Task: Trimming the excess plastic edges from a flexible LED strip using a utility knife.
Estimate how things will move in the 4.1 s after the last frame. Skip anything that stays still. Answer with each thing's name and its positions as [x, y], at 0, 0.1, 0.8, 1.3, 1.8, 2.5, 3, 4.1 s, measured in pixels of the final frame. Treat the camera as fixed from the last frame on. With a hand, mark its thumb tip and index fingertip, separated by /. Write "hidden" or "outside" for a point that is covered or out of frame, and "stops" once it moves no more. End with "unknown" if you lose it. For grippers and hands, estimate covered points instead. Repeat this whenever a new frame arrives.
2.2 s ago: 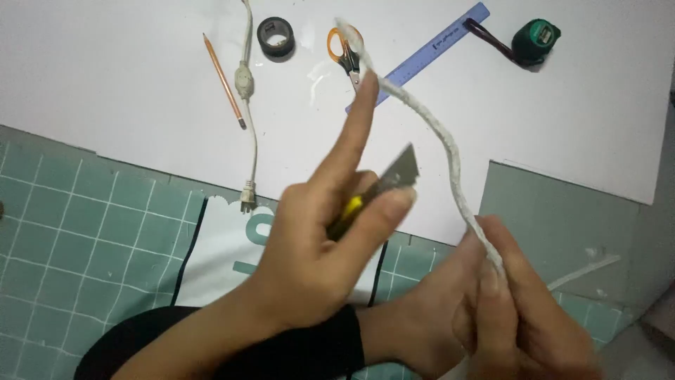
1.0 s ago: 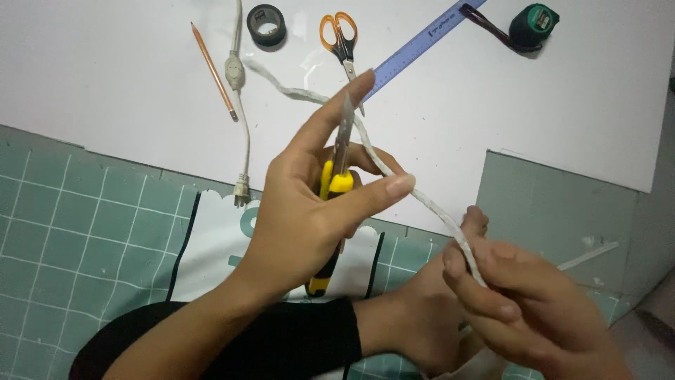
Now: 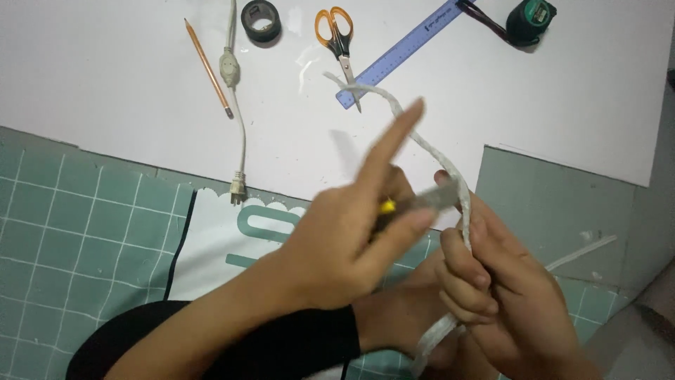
white flexible LED strip: [465, 216] [462, 199] [452, 208] [448, 215] [451, 216] [438, 216] [423, 202] [441, 199]
yellow and black utility knife: [386, 211] [396, 229] [396, 244] [389, 243] [386, 244] [371, 195] [349, 175] [366, 233]
left hand: [427, 212]/[410, 101] [445, 237]/[430, 117] [447, 249]/[454, 137] [442, 256]/[460, 142] [441, 250]/[463, 151] [422, 200]/[435, 133] [404, 174]/[410, 98] [430, 252]/[418, 92]
right hand: [476, 225]/[434, 179] [473, 223]/[431, 177] [471, 237]/[437, 196] [466, 238]/[429, 232] [468, 240]/[432, 232] [453, 236]/[411, 235] [439, 244]/[401, 210] [459, 247]/[436, 204]

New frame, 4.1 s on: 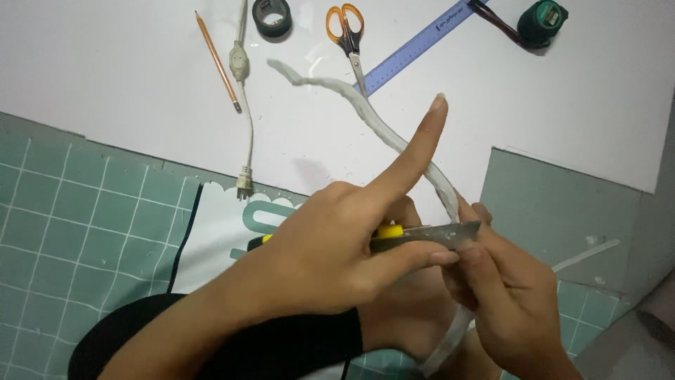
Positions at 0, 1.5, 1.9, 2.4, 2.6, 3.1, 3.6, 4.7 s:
yellow and black utility knife: [380, 236] [387, 239] [385, 240] [388, 245] [388, 246] [399, 246] stops
left hand: [444, 257]/[437, 98] [451, 256]/[440, 112] [439, 260]/[448, 125] [440, 264]/[443, 118] [444, 260]/[433, 117] [456, 257]/[439, 122] [460, 263]/[442, 110] [457, 260]/[432, 113]
right hand: [467, 252]/[444, 208] [474, 254]/[460, 207] [476, 250]/[442, 267] [469, 256]/[437, 213] [474, 252]/[440, 218] [477, 260]/[457, 282] [479, 261]/[455, 279] [477, 267]/[469, 305]

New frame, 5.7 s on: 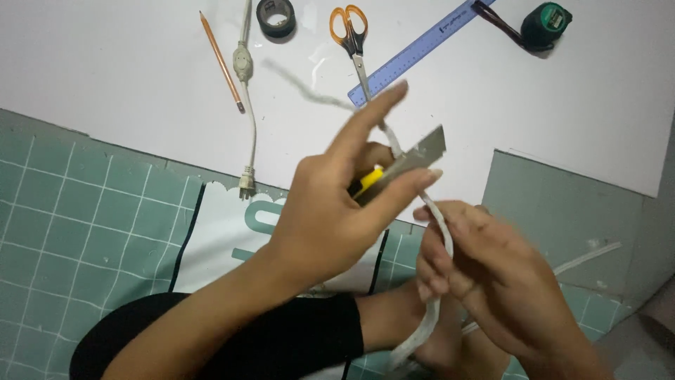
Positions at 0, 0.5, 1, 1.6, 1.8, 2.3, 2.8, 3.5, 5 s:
white flexible LED strip: [435, 211] [464, 195] [456, 204] [458, 215] [463, 217] [459, 211] [466, 215] [465, 215] [462, 219]
yellow and black utility knife: [369, 184] [390, 231] [385, 237] [393, 244] [396, 247] [404, 242] [405, 250] [405, 250] [379, 202]
left hand: [426, 178]/[398, 85] [443, 242]/[429, 94] [444, 258]/[453, 112] [450, 261]/[459, 118] [455, 262]/[465, 123] [459, 243]/[481, 134] [461, 262]/[468, 127] [461, 255]/[480, 129] [431, 212]/[461, 141]
right hand: [460, 220]/[413, 214] [474, 209]/[438, 177] [473, 218]/[431, 195] [484, 221]/[444, 206] [468, 242]/[453, 208] [474, 232]/[447, 201] [492, 228]/[459, 207] [487, 230]/[462, 207] [442, 274]/[446, 202]

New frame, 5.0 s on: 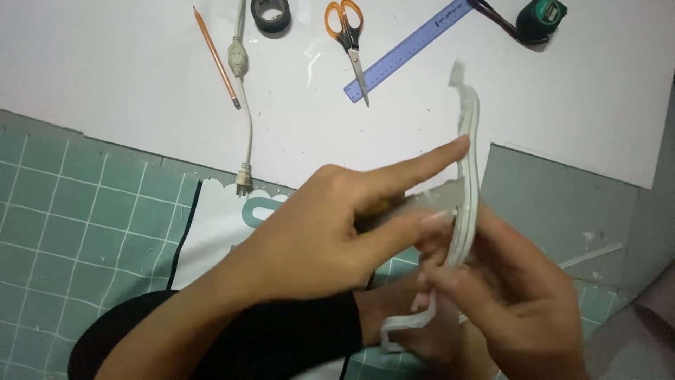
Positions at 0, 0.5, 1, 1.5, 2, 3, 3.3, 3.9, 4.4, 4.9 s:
white flexible LED strip: [464, 227] [450, 208] [415, 202] [442, 210] [453, 200] [456, 179] [446, 180] [441, 177] [447, 184] [477, 163]
yellow and black utility knife: [380, 211] [382, 205] [345, 180] [349, 185] [354, 185] [352, 183] [356, 190] [353, 204] [368, 191] [334, 144]
left hand: [434, 223]/[464, 148] [444, 241]/[456, 125] [404, 171]/[396, 74] [408, 169]/[398, 91] [412, 170]/[406, 116] [408, 171]/[375, 126] [413, 182]/[378, 128] [394, 157]/[371, 137] [430, 197]/[387, 149] [390, 146]/[370, 119]
right hand: [444, 281]/[447, 207] [418, 271]/[449, 169] [411, 294]/[403, 282] [477, 295]/[471, 270] [507, 277]/[483, 236] [517, 218]/[476, 204] [501, 224]/[466, 204] [497, 222]/[481, 193] [474, 219]/[468, 190] [575, 199]/[541, 200]

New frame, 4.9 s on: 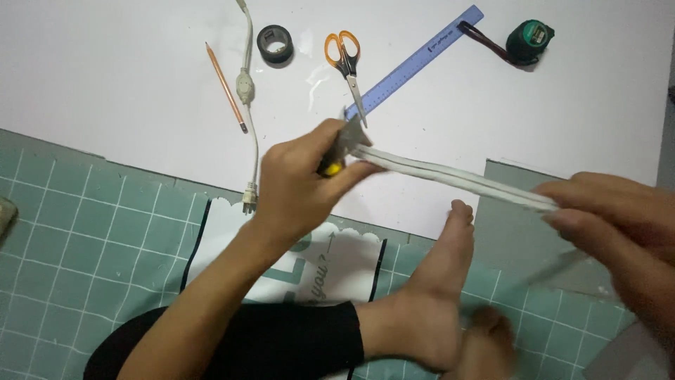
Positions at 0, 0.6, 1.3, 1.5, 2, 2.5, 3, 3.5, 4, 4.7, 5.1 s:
white flexible LED strip: [464, 180] [508, 175] [468, 185] [461, 190] [498, 171] [527, 155] [521, 166] [447, 275] [455, 218] [440, 224] [428, 195]
yellow and black utility knife: [332, 166] [323, 165] [326, 203] [324, 215] [281, 189] [278, 191] [302, 197] [335, 212] [310, 196] [329, 226] [334, 231]
left hand: [383, 166]/[365, 143] [367, 179]/[345, 167] [388, 211]/[379, 188] [383, 222]/[355, 215] [351, 199]/[344, 178] [348, 200]/[358, 178] [372, 214]/[367, 188] [395, 212]/[405, 215] [340, 158]/[375, 122] [401, 222]/[324, 96] [411, 230]/[371, 119]
right hand: [558, 212]/[529, 214] [517, 311]/[503, 289] [503, 239]/[481, 163] [523, 201]/[497, 187] [618, 162]/[577, 164] [658, 144]/[622, 156] [641, 159]/[608, 166] [489, 188]/[440, 201] [453, 179]/[419, 221] [457, 198]/[420, 220] [470, 212]/[416, 202]

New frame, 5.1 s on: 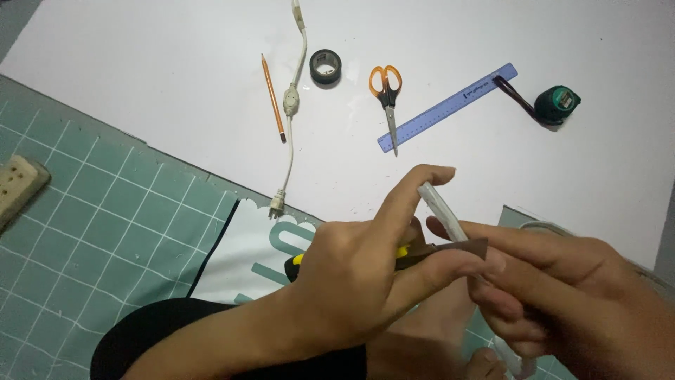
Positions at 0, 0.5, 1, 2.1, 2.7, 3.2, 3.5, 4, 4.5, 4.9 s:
white flexible LED strip: [459, 234] [469, 244] [471, 242] [482, 292] [480, 295] [480, 297] [479, 298] [474, 302] [476, 300] [494, 279]
yellow and black utility knife: [399, 255] [404, 268] [412, 266] [417, 274] [417, 274] [421, 273] [425, 274] [418, 274] [411, 265] [390, 228]
left hand: [474, 266]/[446, 163] [477, 279]/[459, 161] [477, 279]/[423, 135] [460, 277]/[450, 145] [464, 274]/[463, 158] [462, 275]/[468, 158] [469, 275]/[467, 165] [460, 276]/[466, 160] [458, 264]/[471, 171] [453, 228]/[454, 191]
right hand: [499, 257]/[445, 239] [510, 264]/[452, 241] [517, 273]/[458, 287] [513, 256]/[495, 298] [512, 252]/[484, 290] [511, 253]/[464, 235] [511, 255]/[478, 283] [507, 254]/[489, 296] [498, 247]/[476, 283] [494, 212]/[448, 255]

